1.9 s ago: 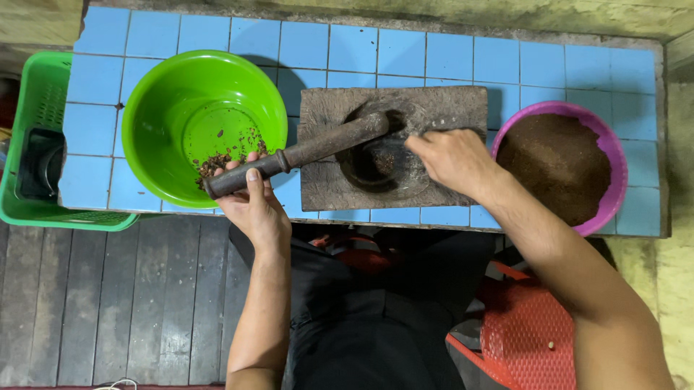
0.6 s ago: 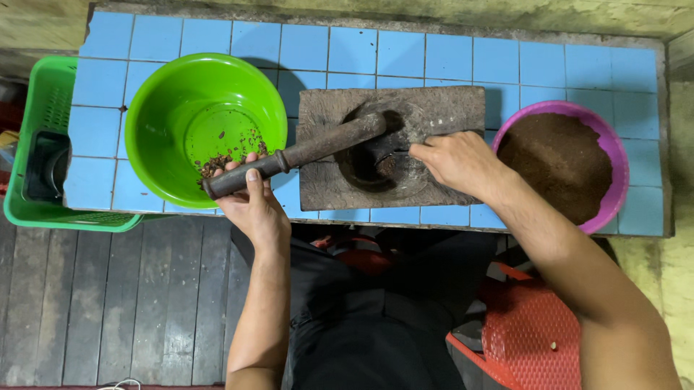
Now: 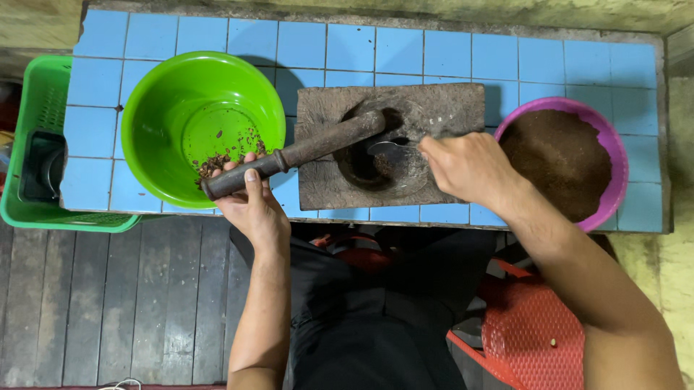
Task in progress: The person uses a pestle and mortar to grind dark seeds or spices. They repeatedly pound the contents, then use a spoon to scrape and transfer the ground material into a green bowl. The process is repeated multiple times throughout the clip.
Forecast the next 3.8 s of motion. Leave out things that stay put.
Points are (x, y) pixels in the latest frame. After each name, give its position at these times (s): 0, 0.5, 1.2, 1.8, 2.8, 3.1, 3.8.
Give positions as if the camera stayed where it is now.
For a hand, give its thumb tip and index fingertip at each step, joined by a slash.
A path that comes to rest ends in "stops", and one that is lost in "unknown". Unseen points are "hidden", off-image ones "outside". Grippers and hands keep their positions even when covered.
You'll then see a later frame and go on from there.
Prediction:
dark wooden pestle: (295, 155) (295, 154) (308, 160) (390, 127) (391, 167) (386, 179) (392, 159)
metal spoon: (418, 149) (416, 140) (425, 46) (430, 47) (427, 47) (429, 45) (426, 52)
left hand: (250, 171)/(216, 172) (250, 172)/(217, 172) (226, 155)/(239, 169) (380, 65)/(363, 94) (395, 156)/(389, 181) (389, 176)/(381, 197) (409, 141)/(394, 164)
right hand: (435, 159)/(429, 156) (436, 157)/(425, 152) (449, 74)/(446, 74) (451, 75)/(451, 80) stops

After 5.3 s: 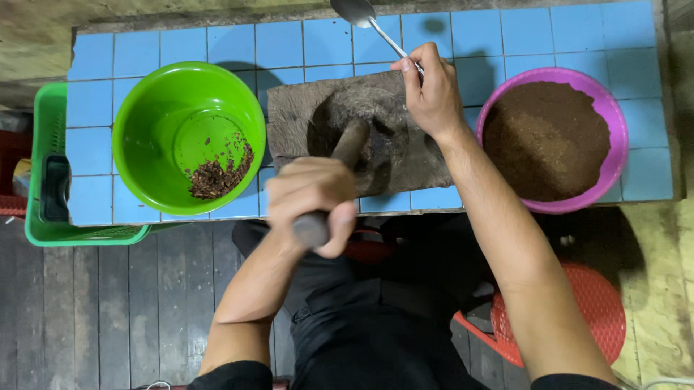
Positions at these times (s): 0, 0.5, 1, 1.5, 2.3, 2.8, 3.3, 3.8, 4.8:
dark wooden pestle: (336, 168) (336, 169) (352, 166) (316, 164) (305, 164) (338, 135) (314, 147) (332, 144) (323, 158)
left hand: (356, 200)/(338, 211) (332, 164)/(331, 186) (364, 175)/(353, 190) (297, 156)/(301, 181) (293, 142)/(291, 169) (355, 110)/(341, 143) (306, 125)/(295, 163) (335, 126)/(333, 159) (315, 137)/(316, 168)

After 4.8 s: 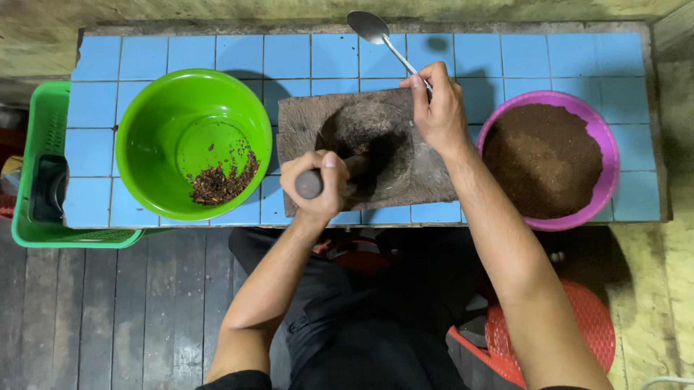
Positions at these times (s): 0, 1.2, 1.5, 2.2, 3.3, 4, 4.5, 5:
dark wooden pestle: (339, 171) (331, 183) (344, 172) (357, 174) (359, 184) (349, 177) (340, 187) (354, 178)
left hand: (333, 151)/(331, 181) (312, 189)/(312, 213) (333, 167)/(331, 192) (360, 186)/(349, 202) (371, 197)/(356, 213) (350, 179)/(336, 202) (333, 172)/(329, 198) (357, 171)/(346, 193)

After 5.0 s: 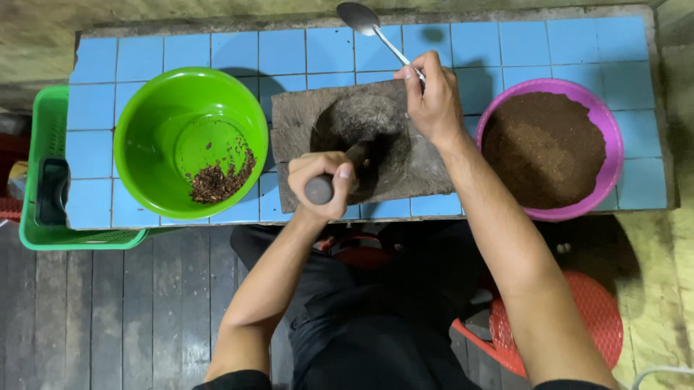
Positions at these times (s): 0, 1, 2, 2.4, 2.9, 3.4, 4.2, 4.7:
dark wooden pestle: (344, 166) (338, 158) (339, 170) (327, 171) (334, 170) (329, 163) (328, 175) (341, 169)
left hand: (347, 158)/(337, 181) (337, 152)/(330, 180) (337, 177)/(332, 195) (326, 186)/(318, 201) (329, 166)/(327, 189) (327, 167)/(319, 186) (317, 171)/(313, 191) (337, 157)/(330, 183)

